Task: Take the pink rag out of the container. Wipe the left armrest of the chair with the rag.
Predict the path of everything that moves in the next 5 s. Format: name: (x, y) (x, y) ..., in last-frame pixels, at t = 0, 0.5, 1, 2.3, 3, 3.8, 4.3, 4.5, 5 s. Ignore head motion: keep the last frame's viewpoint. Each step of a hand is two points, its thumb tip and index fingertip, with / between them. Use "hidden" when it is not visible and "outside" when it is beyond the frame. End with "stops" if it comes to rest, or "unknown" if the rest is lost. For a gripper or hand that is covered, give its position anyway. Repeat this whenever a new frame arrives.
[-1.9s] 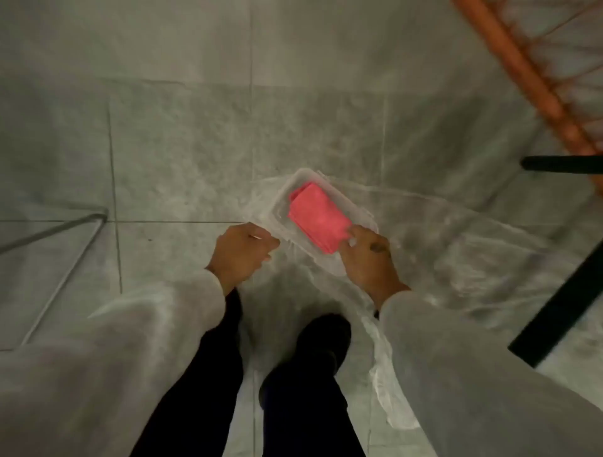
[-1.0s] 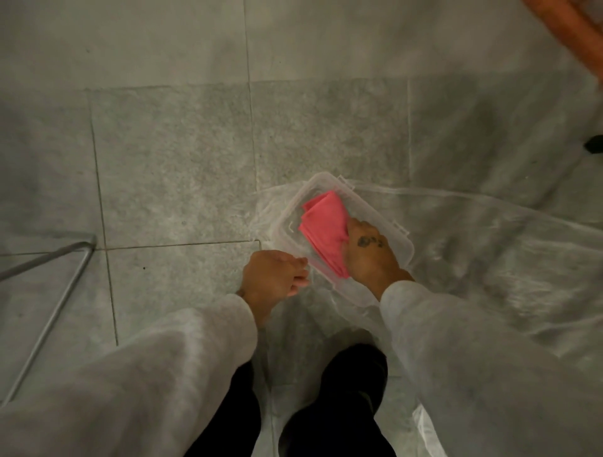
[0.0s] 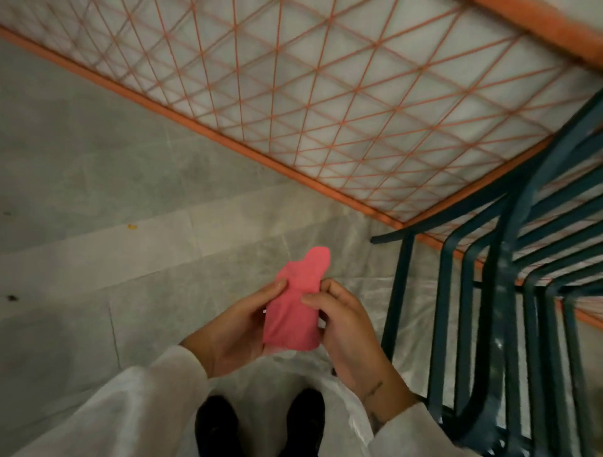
pink rag: (295, 306) (422, 402) outside outside outside (497, 406) (507, 415) (503, 391) (499, 400)
left hand: (286, 282)/(309, 288) (422, 372)/(417, 344) outside outside outside/(504, 430) (482, 434)/(476, 401) stops
right hand: (299, 299)/(301, 301) (442, 368)/(469, 390) outside outside outside (515, 432)/(503, 395) (517, 437)/(515, 401) (512, 412)/(512, 378) (517, 418)/(506, 389)

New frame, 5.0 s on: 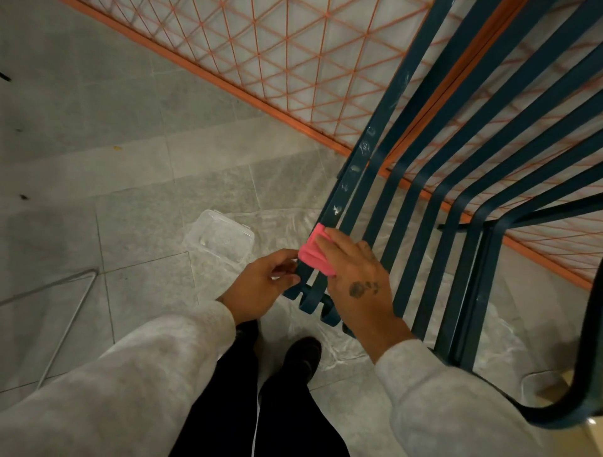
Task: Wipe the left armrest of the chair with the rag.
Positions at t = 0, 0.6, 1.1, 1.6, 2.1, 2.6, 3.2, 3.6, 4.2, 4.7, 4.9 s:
pink rag: (317, 251) (305, 272) (322, 277) (303, 279) (308, 283) (315, 287) (299, 291) (301, 283) (307, 272) (296, 255) (330, 286)
left hand: (297, 277)/(306, 255) (298, 276)/(309, 256) (295, 275)/(312, 241) (290, 278)/(309, 248) (292, 280)/(307, 251) (290, 282)/(307, 249) (286, 291)/(305, 248) (285, 290)/(300, 251) (287, 288)/(295, 275) (286, 289)/(295, 279) (285, 286)/(283, 288)
right hand: (336, 270)/(323, 241) (319, 280)/(311, 257) (336, 240)/(325, 232) (313, 244)/(320, 251) (311, 250)/(318, 252) (307, 255)/(320, 252) (292, 259)/(303, 264) (292, 255)/(303, 259) (301, 252)/(309, 245) (294, 256)/(300, 247) (290, 242)/(307, 227)

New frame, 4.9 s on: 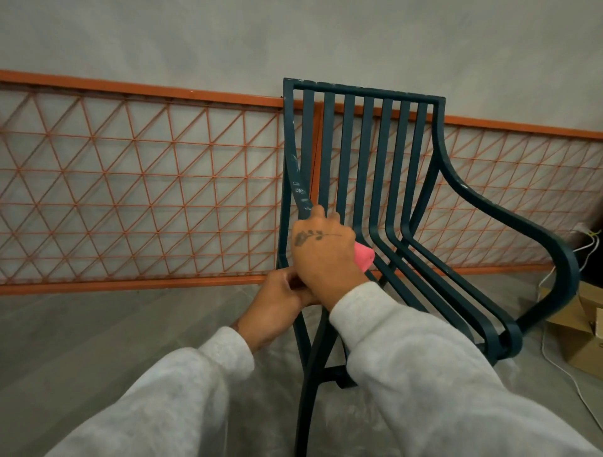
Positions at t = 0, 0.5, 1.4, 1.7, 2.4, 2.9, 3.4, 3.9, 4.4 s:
pink rag: (362, 256) (335, 269) (350, 347) (350, 361) (350, 342) (349, 326) (353, 298) (344, 267) (349, 270)
left hand: (326, 294)/(327, 285) (329, 289)/(328, 275) (330, 306)/(328, 280) (334, 319)/(330, 291) (328, 308)/(333, 303) (325, 307)/(331, 303) (331, 268)/(323, 259) (336, 245)/(333, 247) (338, 249)/(332, 240)
right hand: (303, 242)/(307, 226) (304, 239)/(311, 235) (341, 317)/(342, 303) (336, 332)/(341, 321) (338, 313)/(346, 299) (337, 294)/(344, 283) (333, 261)/(332, 257) (320, 234)/(327, 236) (320, 236)/(324, 241)

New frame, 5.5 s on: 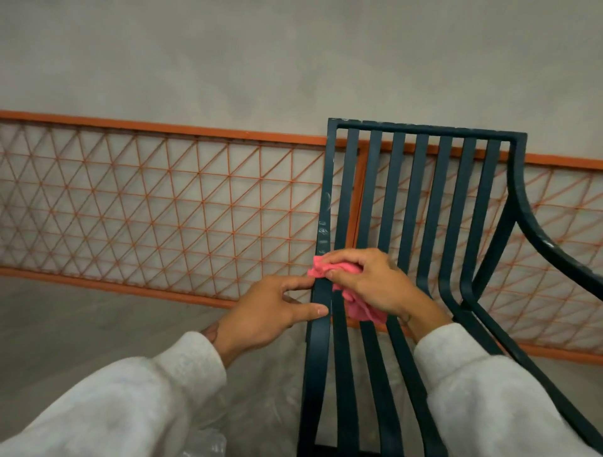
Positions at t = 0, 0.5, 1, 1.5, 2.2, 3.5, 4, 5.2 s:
pink rag: (349, 292) (356, 299) (356, 298) (358, 292) (353, 300) (342, 304) (337, 302) (374, 287)
left hand: (324, 311)/(330, 281) (327, 312)/(320, 279) (326, 313)/(316, 279) (322, 311)/(321, 281) (325, 312)/(316, 279) (325, 311)/(320, 278) (323, 314)/(333, 279) (317, 279)/(322, 274)
right hand: (323, 269)/(315, 260) (326, 279)/(316, 270) (327, 280)/(317, 272) (331, 273)/(322, 268) (325, 276)/(314, 272) (326, 275)/(318, 266) (331, 271)/(326, 260) (356, 251)/(360, 245)

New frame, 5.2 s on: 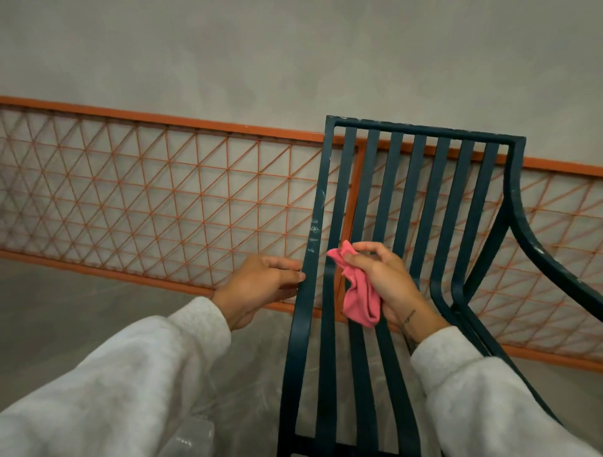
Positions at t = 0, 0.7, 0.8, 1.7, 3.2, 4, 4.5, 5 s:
pink rag: (358, 287) (321, 262) (319, 265) (331, 265) (328, 263) (333, 265) (333, 235) (324, 243)
left hand: (302, 278)/(308, 272) (309, 261)/(320, 260) (308, 263)/(319, 258) (308, 263)/(320, 258) (310, 262)/(321, 257) (312, 256)/(321, 254) (317, 242)/(320, 239) (317, 242)/(321, 239)
right hand: (342, 251)/(348, 246) (306, 247)/(300, 241) (307, 252)/(299, 247) (316, 251)/(307, 246) (316, 243)/(306, 238) (321, 247)/(310, 242) (324, 214)/(325, 205) (310, 229)/(303, 226)

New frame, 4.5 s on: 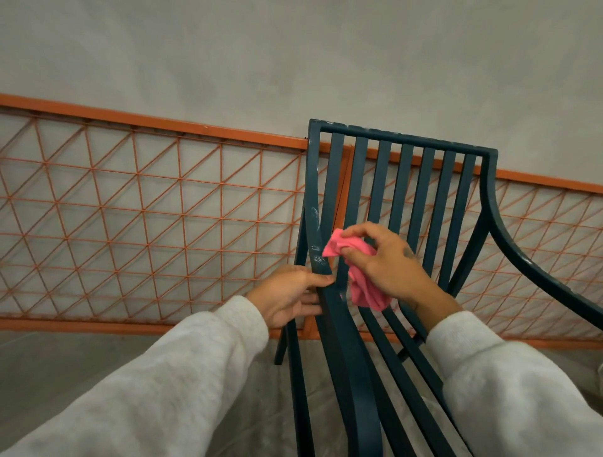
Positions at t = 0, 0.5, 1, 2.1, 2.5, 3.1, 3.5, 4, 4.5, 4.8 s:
pink rag: (356, 271) (340, 279) (350, 285) (357, 286) (339, 276) (345, 282) (344, 277) (359, 315) (367, 301) (350, 267)
left hand: (337, 282)/(338, 277) (335, 281)/(337, 275) (337, 281)/(336, 274) (337, 282)/(333, 276) (336, 282)/(335, 277) (336, 282)/(336, 276) (337, 282)/(336, 277) (337, 282)/(337, 277) (337, 270)/(335, 267) (334, 248)/(329, 247)
right hand: (343, 246)/(341, 234) (321, 263)/(310, 258) (327, 268)/(315, 266) (333, 271)/(321, 269) (318, 256)/(307, 252) (324, 263)/(310, 262) (328, 256)/(317, 248) (349, 294)/(338, 279) (354, 272)/(344, 264) (338, 243)/(331, 232)

